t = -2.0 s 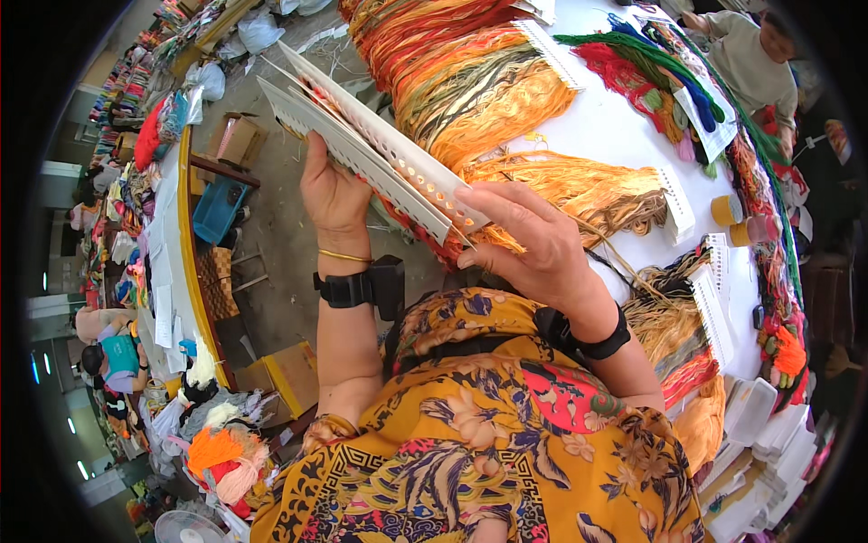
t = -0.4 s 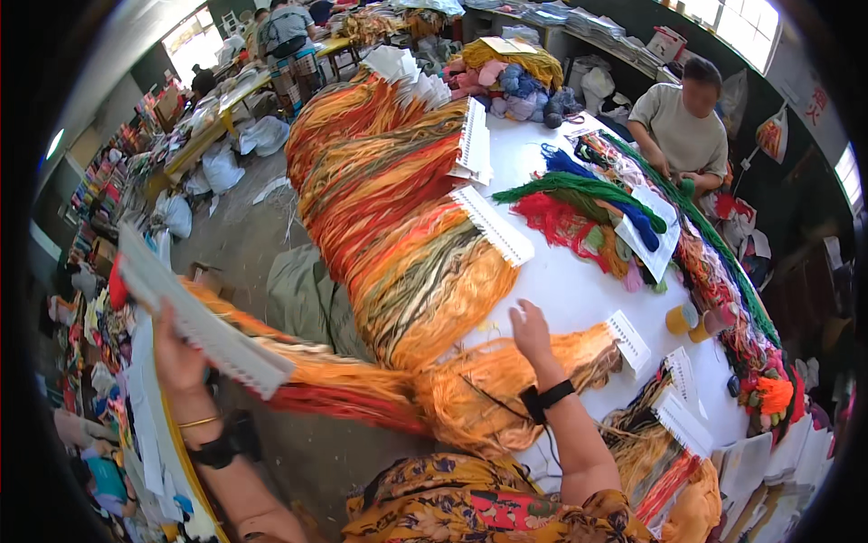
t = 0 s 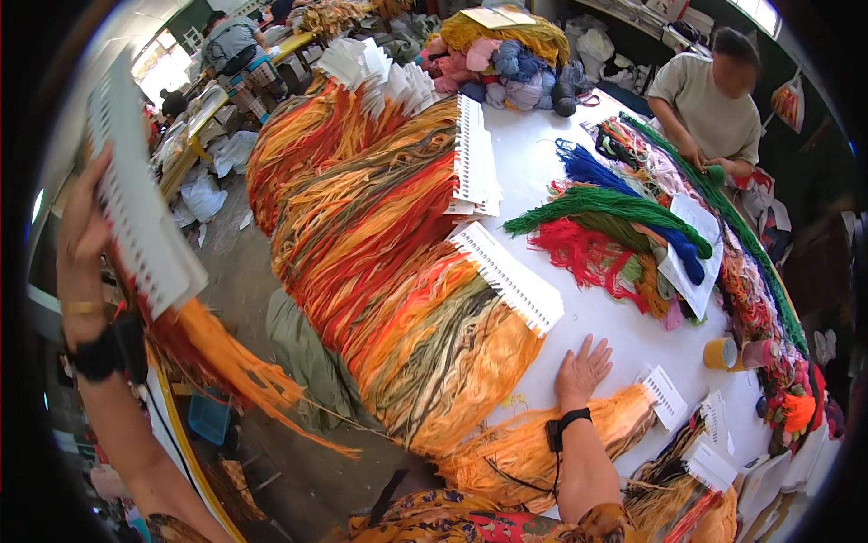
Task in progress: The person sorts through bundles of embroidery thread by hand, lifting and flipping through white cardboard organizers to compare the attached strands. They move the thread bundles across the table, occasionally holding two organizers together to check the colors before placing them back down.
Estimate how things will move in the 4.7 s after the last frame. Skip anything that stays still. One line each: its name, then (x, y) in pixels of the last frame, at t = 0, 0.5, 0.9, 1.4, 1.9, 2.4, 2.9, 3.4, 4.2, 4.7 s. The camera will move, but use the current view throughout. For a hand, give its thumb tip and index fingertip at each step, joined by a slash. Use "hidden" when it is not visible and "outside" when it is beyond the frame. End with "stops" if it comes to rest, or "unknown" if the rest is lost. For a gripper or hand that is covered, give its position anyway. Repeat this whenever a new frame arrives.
stack of white cards with orange and red threads: (136, 190) (448, 127) (448, 135) (476, 147) stops
white card with black, gold and red threads: (711, 463) (711, 463) (711, 463) (711, 463) (711, 463) (711, 463) (711, 463) (711, 463) (704, 465) (707, 495)
left hand: (111, 149)/(131, 143) (437, 104)/(437, 105) (449, 121)/(431, 114) (418, 110)/(424, 106) (428, 288)/(427, 303) (396, 264)/(382, 270) (300, 232)/(301, 230) (422, 489)/(423, 484) (600, 522)/(600, 516) (594, 519)/(594, 512)
right hand: (571, 355)/(593, 338) (566, 365)/(588, 345) (565, 369)/(588, 347) (548, 348)/(572, 329) (557, 378)/(577, 353) (559, 379)/(580, 355) (558, 380)/(565, 365) (692, 472)/(709, 448) (688, 471)/(709, 448) (689, 498)/(708, 488)

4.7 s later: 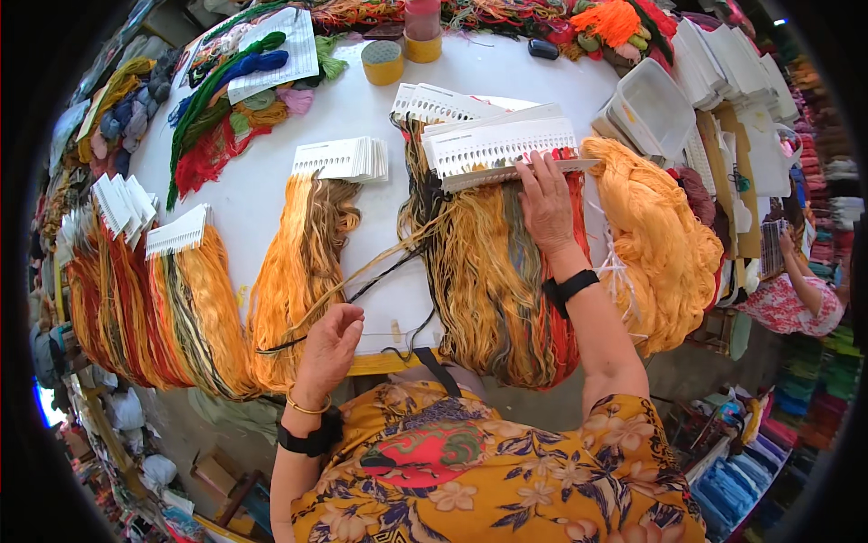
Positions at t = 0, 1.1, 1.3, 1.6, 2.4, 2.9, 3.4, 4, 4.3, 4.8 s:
white card with black, gold and red threads: (515, 171) (386, 319) (385, 320) (386, 330) (376, 324) (331, 371) outside (222, 471) (230, 433) (232, 423)
white card with orange and brown threads: (334, 159) (334, 159) (334, 159) (334, 159) (334, 159) (334, 159) (334, 159) (334, 159) (320, 161) (316, 170)
left hand: (360, 324)/(361, 316) (358, 299)/(379, 290) (353, 298)/(376, 287) (349, 298)/(381, 290) (366, 310)/(364, 271) (268, 336)/(288, 306) (226, 475)/(224, 463) (208, 447)/(208, 441) (200, 408)/(202, 408) (201, 399)/(201, 390)
right hand: (528, 195)/(522, 164) (432, 314)/(416, 318) (428, 318)/(408, 313) (418, 326)/(401, 316) (411, 318)/(398, 308) (418, 306)/(394, 301) (427, 278)/(428, 272) (346, 177)/(346, 141) (347, 185)/(325, 162) (345, 195)/(317, 176)

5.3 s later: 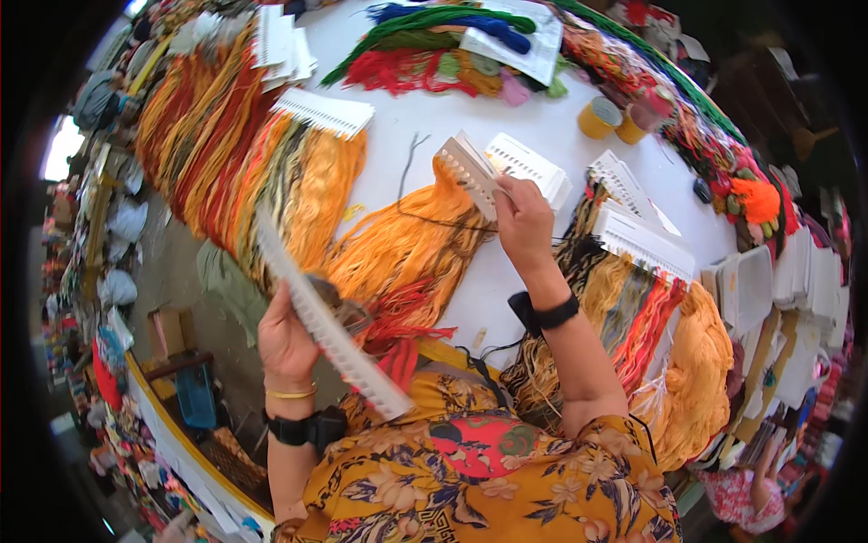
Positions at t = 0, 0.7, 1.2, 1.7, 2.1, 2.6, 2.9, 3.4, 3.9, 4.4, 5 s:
white card with black, gold and red threads: (323, 323) (325, 347) (227, 378) (185, 289) (167, 228) (255, 216) (246, 189) (246, 195) (247, 203) (249, 205) (234, 222)
white card with orange and brown threads: (472, 176) (350, 316) hidden hidden hidden hidden hidden hidden hidden hidden hidden
white card with orange, green and coral threads: (323, 111) (323, 111) (323, 111) (323, 111) (323, 111) (309, 107) (262, 161) (266, 179) (268, 183) (270, 184) hidden
white card with orange, green and coral threads: hidden hidden hidden hidden hidden hidden (293, 106) (297, 107) (306, 107) (286, 113) (241, 200)
left hand: (280, 284)/(298, 270) (291, 314)/(301, 293) (177, 362)/(181, 333) unknown
right hand: (501, 192)/(500, 183) (384, 346)/(372, 321) (492, 311)/(498, 311) (487, 297)/(496, 284) (361, 139)/(371, 119) (341, 130)/(345, 107) (307, 165)/(311, 165) (331, 128)/(338, 114) (346, 131)/(352, 96) (326, 129)/(326, 123) (292, 218)/(291, 215)

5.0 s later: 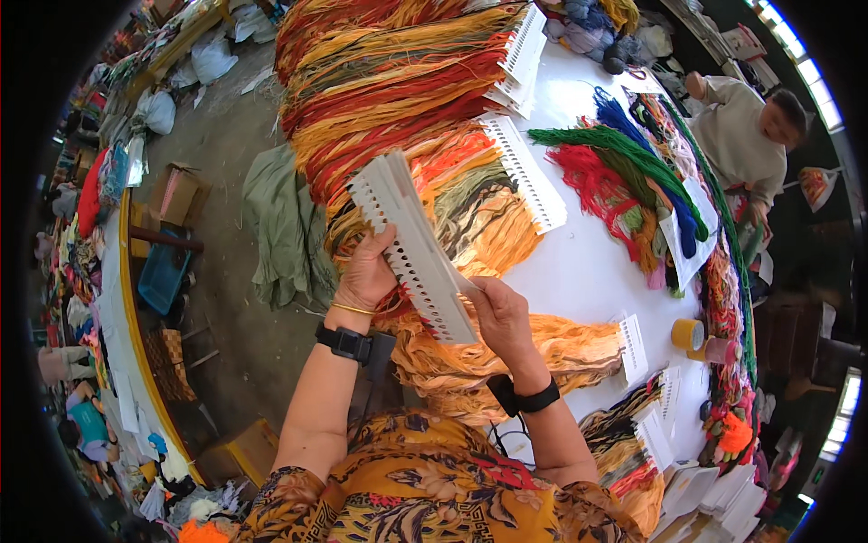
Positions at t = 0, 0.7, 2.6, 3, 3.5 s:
white card with black, gold and red threads: (411, 251) hidden (518, 52) stops
white card with black, gold and red threads: (654, 437) (654, 437) (654, 437) (654, 435) (649, 461)
right hand: (469, 290)/(467, 284) (521, 272)/(540, 260) (618, 355)/(626, 341) (636, 426)/(657, 411) (635, 453)/(637, 449)

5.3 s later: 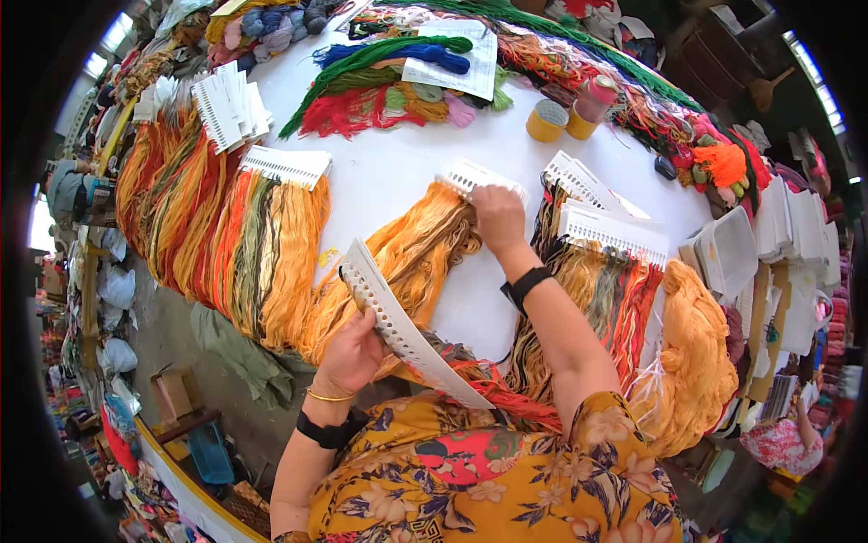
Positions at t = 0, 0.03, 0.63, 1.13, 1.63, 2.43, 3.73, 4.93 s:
white card with black, gold and red threads: (404, 333) (406, 330) (409, 321) (409, 328) (417, 330) (410, 351) (219, 267) (250, 247)
white card with orange and brown threads: (481, 183) (482, 186) (481, 187) (481, 190) (485, 212) (437, 301) hidden hidden
left hand: (371, 308)/(388, 303) (371, 306)/(388, 301) (377, 300)/(393, 293) (376, 306)/(392, 297) (382, 309)/(397, 297) (399, 305)/(405, 288) (212, 269)/(219, 259) (241, 251)/(250, 240)
right hand: (483, 209)/(482, 196) (478, 219)/(475, 210) (483, 207)/(483, 199) (487, 211)/(485, 209) (498, 229)/(501, 226) (443, 363)/(444, 341) (320, 197)/(342, 164) (318, 179)/(327, 173)

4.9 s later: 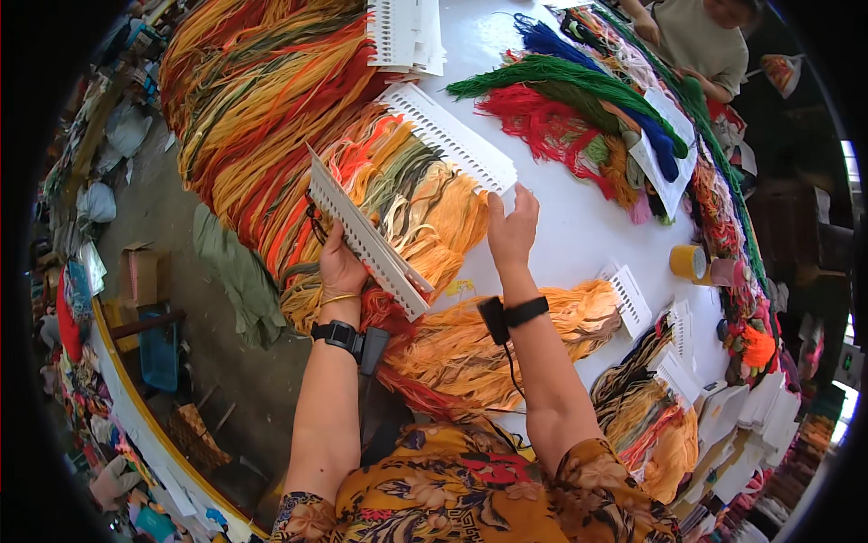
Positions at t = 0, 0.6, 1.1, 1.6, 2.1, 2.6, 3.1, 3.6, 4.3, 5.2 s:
white card with black, gold and red threads: (366, 238) (366, 236) (373, 241) (358, 283) (423, 444) (188, 435) hidden outside (409, 11) (409, 11)
white card with orange, green and coral threads: (448, 138) (437, 141) (389, 231) (399, 281) hidden hidden hidden hidden hidden hidden
left hand: (333, 220)/(351, 210) (334, 222)/(355, 213) (341, 229)/(357, 210) (317, 267)/(336, 243) (384, 373)/(406, 346) (127, 397)/(146, 343) unknown
right hand: (491, 195)/(498, 190) (474, 188)/(479, 182) (455, 279)/(450, 274) (459, 331)/(454, 321) (395, 439)/(395, 318) (459, 249)/(480, 206) (514, 230)/(539, 211) (502, 240)/(527, 217) (497, 217)/(523, 199) (655, 376)/(671, 354)

